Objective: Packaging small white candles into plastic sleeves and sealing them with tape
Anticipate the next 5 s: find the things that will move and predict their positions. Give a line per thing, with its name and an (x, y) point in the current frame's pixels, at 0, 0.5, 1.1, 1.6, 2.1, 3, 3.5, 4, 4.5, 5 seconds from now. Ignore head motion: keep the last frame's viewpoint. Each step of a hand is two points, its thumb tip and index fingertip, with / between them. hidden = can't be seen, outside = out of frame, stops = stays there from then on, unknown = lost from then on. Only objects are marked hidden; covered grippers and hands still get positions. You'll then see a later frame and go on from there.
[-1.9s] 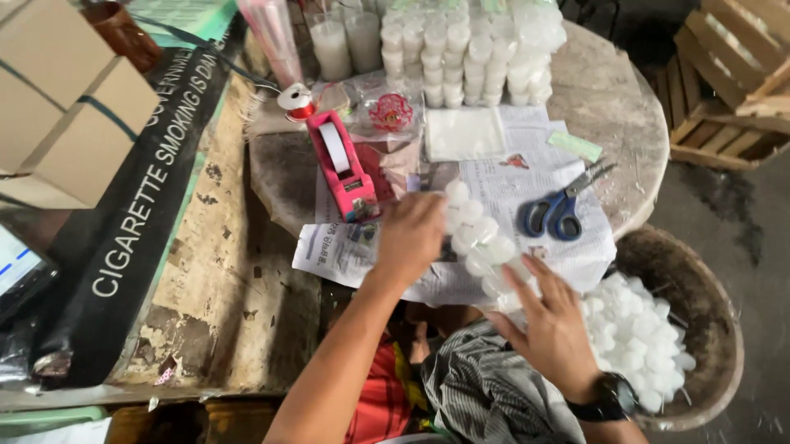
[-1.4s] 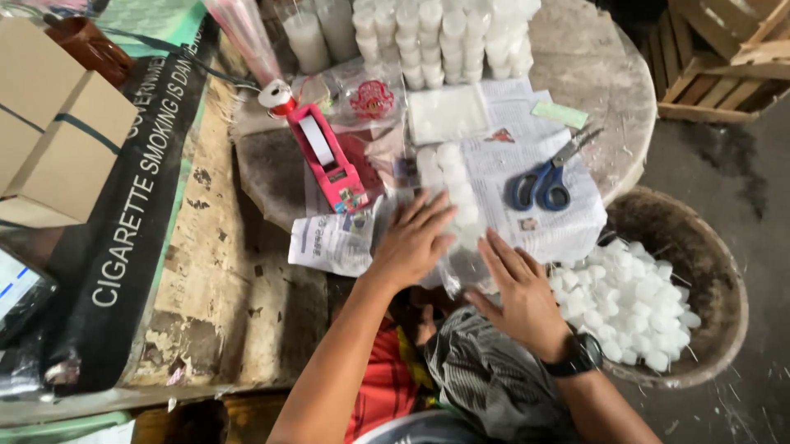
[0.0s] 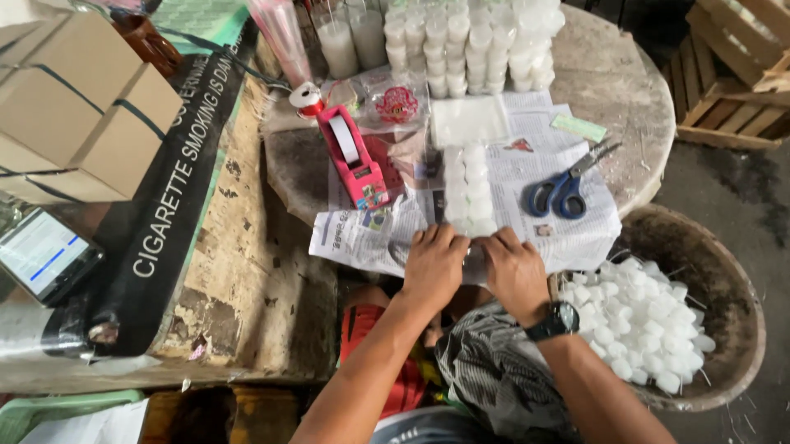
plastic sleeve of small white candles: (468, 191) (467, 187) (466, 184) (467, 181) (467, 193) (463, 198) stops
left hand: (465, 246)/(460, 250) (459, 226)/(434, 233) (455, 230)/(445, 235) (461, 230)/(451, 238) (451, 246)/(437, 253) (456, 254)/(458, 252) (461, 256)/(457, 248) (463, 262)/(460, 257) (464, 262)/(458, 261) (463, 255)/(458, 256)
right hand: (490, 254)/(478, 244) (502, 228)/(512, 225) (485, 232)/(496, 239) (480, 231)/(491, 242) (520, 241)/(526, 248) (474, 272)/(473, 252) (480, 254)/(482, 253) (506, 268)/(501, 262) (491, 268)/(482, 253) (485, 264)/(479, 245)

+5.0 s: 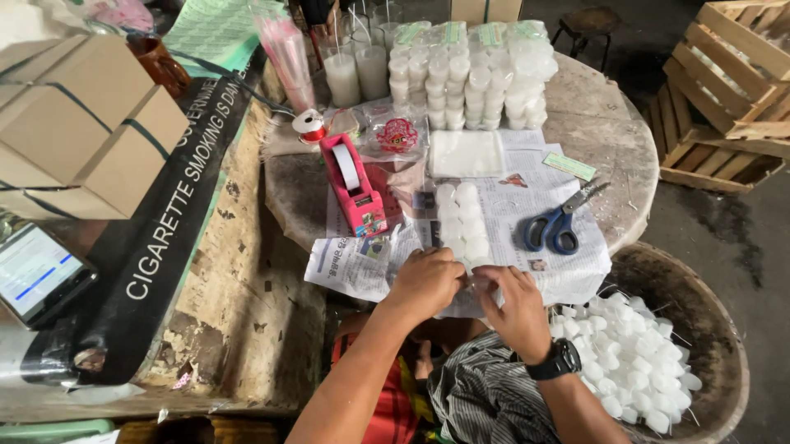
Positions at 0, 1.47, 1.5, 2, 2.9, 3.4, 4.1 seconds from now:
left hand: (459, 282)/(454, 282) (477, 297)/(471, 290) (479, 298)/(470, 296) (472, 297)/(463, 297) (460, 265)/(451, 258) (474, 275)/(454, 265) (364, 211)/(348, 209)
right hand: (482, 292)/(477, 273) (486, 290)/(483, 296) (487, 293)/(483, 300) (482, 298)/(482, 298) (483, 261)/(477, 254) (481, 287)/(472, 282) (473, 287)/(465, 275)

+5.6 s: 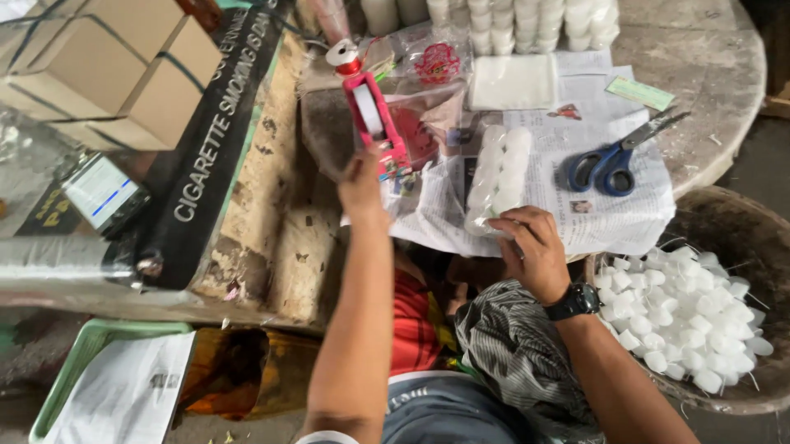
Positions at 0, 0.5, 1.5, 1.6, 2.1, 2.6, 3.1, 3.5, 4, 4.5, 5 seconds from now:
left hand: (375, 147)/(369, 145) (393, 152)/(385, 155) (358, 148)/(359, 148) (365, 154)/(368, 154) (343, 176)/(341, 172) (472, 233)/(493, 237) (484, 227)/(505, 226) (489, 232)/(498, 223) (492, 235)/(490, 224) (496, 210)/(490, 210) (493, 206)/(484, 204)
right hand: (500, 235)/(492, 221) (498, 235)/(490, 220) (500, 233)/(492, 220) (497, 233)/(491, 220) (501, 235)/(492, 220) (502, 239)/(498, 225) (497, 243)/(502, 224) (498, 233)/(500, 224) (493, 234)/(499, 222) (492, 232)/(499, 223) (491, 231)/(511, 211)

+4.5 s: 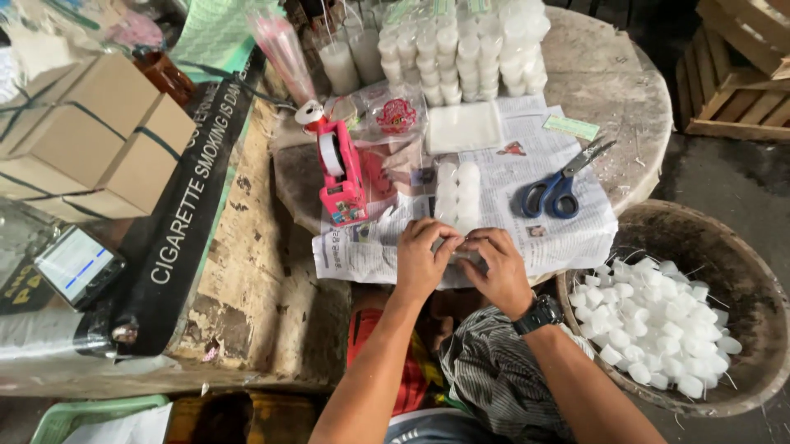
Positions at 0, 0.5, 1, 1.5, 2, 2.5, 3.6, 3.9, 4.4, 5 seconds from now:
plastic sleeve of small white candles: (458, 203) (451, 209) (450, 205) (449, 209) (447, 208) (450, 211) (455, 214) (452, 218) stops
left hand: (461, 237)/(456, 237) (458, 233)/(450, 233) (449, 226)/(436, 224) (450, 260)/(451, 237) (448, 260)/(445, 231) (445, 267)/(449, 235) (445, 275)/(435, 245) (342, 212)/(320, 197) (337, 176)/(326, 186) (322, 187)/(328, 177)
right hand: (461, 258)/(466, 249) (460, 257)/(475, 236) (456, 258)/(457, 246) (462, 262)/(459, 239) (464, 263)/(456, 228) (464, 262)/(459, 237) (479, 267)/(472, 242) (476, 274)/(476, 239) (474, 278)/(465, 247) (471, 280)/(466, 250)

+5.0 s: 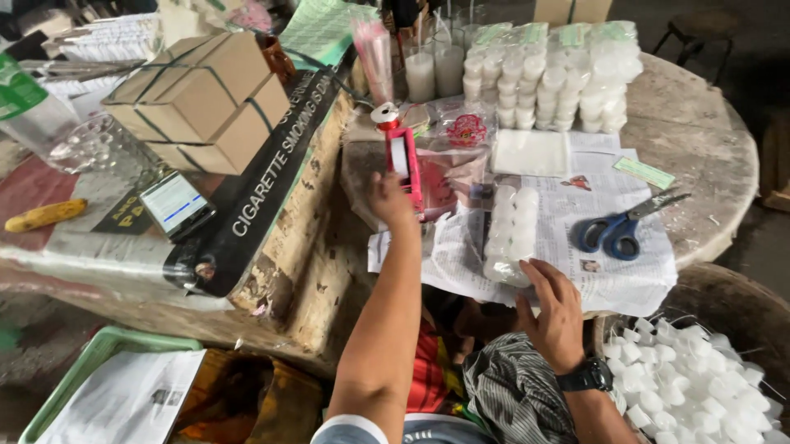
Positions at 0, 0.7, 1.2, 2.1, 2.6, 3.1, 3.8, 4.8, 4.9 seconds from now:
plastic sleeve of small white candles: (511, 234) (516, 233) (517, 229) (517, 228) (516, 224) (509, 222) (505, 286) (539, 305) (545, 310)
left hand: (390, 180)/(397, 173) (404, 201)/(399, 202) (511, 256)/(507, 253) (509, 250)/(506, 222) (509, 289)/(511, 241) (504, 286)/(511, 242) (473, 302)/(475, 294) (504, 353)/(495, 317) (514, 358)/(505, 329)
right hand: (521, 294)/(523, 263) (521, 289)/(527, 261) (529, 281)/(532, 261) (517, 284)/(527, 248) (521, 283)/(523, 240) (515, 284)/(527, 244) (529, 309)/(516, 325) (577, 297)/(587, 258) (580, 290)/(592, 260)

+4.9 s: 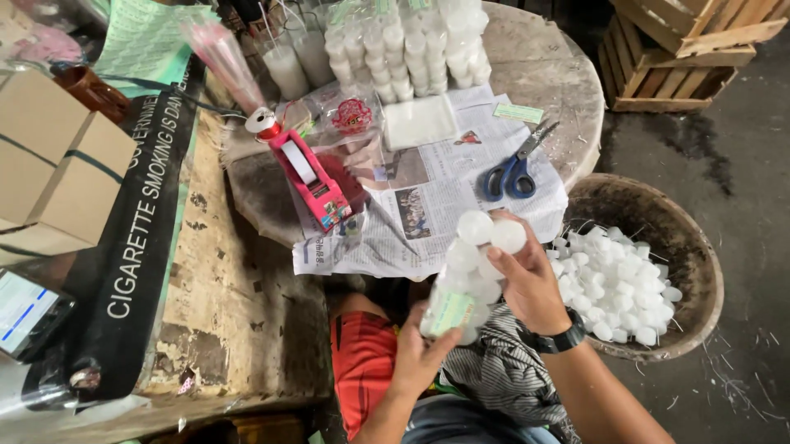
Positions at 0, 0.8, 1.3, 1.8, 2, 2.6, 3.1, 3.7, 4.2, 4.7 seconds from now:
plastic sleeve of small white candles: (470, 276) (442, 185) (436, 198) stops
left hand: (459, 330)/(443, 305) (406, 180)/(383, 163) (437, 227)/(431, 206) (316, 177)/(313, 192) (307, 176)/(313, 180) (330, 197)/(324, 197) (318, 217)/(316, 217) (428, 254)/(439, 241) (427, 247)/(433, 232) (428, 252)/(428, 233)
right hand: (492, 249)/(494, 217) (468, 197)/(495, 148) (438, 248)/(439, 206) (434, 247)/(433, 203) (429, 244)/(430, 204) (430, 242)/(432, 203) (435, 242)/(433, 206) (434, 244)/(425, 212) (428, 239)/(423, 214) (423, 243)/(418, 212)

